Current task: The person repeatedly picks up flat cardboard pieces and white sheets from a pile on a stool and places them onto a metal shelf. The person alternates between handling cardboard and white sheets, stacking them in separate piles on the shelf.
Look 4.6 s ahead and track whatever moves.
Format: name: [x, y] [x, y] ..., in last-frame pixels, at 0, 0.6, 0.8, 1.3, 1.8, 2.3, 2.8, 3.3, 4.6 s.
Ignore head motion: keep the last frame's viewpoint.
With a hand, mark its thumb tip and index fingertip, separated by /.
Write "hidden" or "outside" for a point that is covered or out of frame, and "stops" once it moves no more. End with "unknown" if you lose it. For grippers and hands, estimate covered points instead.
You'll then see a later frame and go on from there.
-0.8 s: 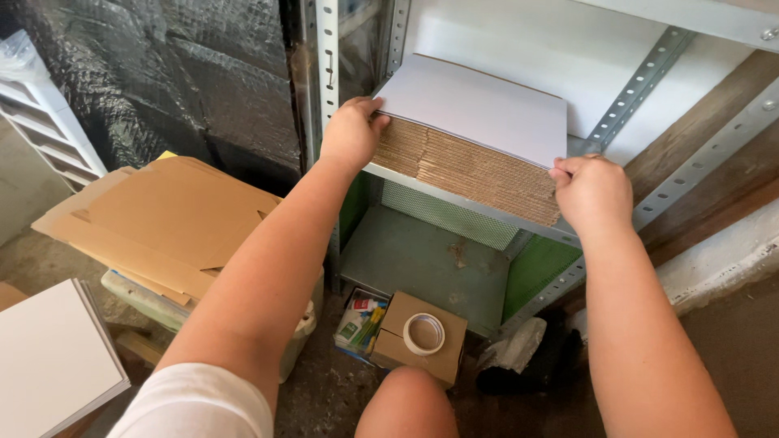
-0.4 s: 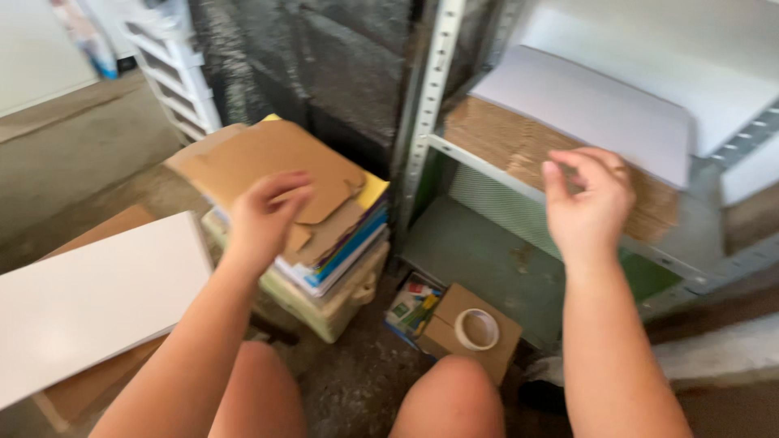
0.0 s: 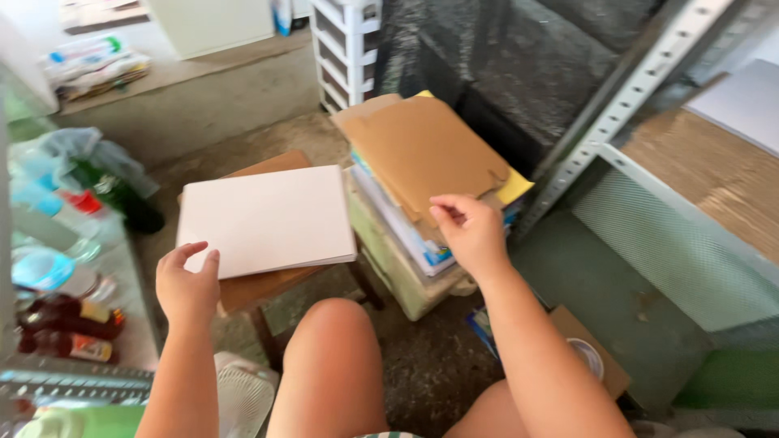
white sheet: [265, 221] [256, 221] [254, 221] [253, 221] [252, 218] [255, 227] [260, 226] [264, 232] outside
left hand: [215, 254]/[204, 246] [200, 278]/[166, 266] [196, 278]/[165, 267] [192, 275]/[169, 270] [188, 271]/[170, 269] [181, 289]/[167, 271] [184, 281]/[171, 264] [190, 280]/[176, 259] outside
right hand: [432, 209]/[431, 201] [344, 261]/[352, 239] [344, 261]/[349, 241] [348, 252]/[349, 239] [340, 233]/[345, 220] [352, 262]/[356, 239] [354, 256]/[365, 234] [356, 260]/[361, 234] outside

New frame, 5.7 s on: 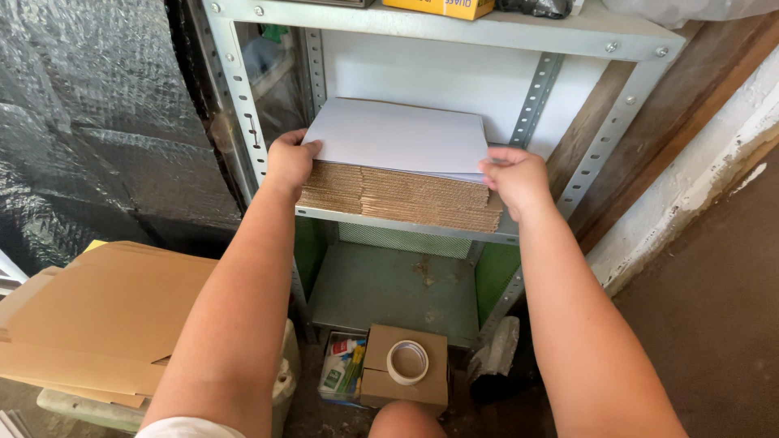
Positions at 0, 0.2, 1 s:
left hand: [325, 143]/[313, 134] [330, 154]/[304, 141] [325, 161]/[304, 145]
right hand: [481, 163]/[490, 150] [470, 180]/[486, 162] [475, 184]/[485, 175]

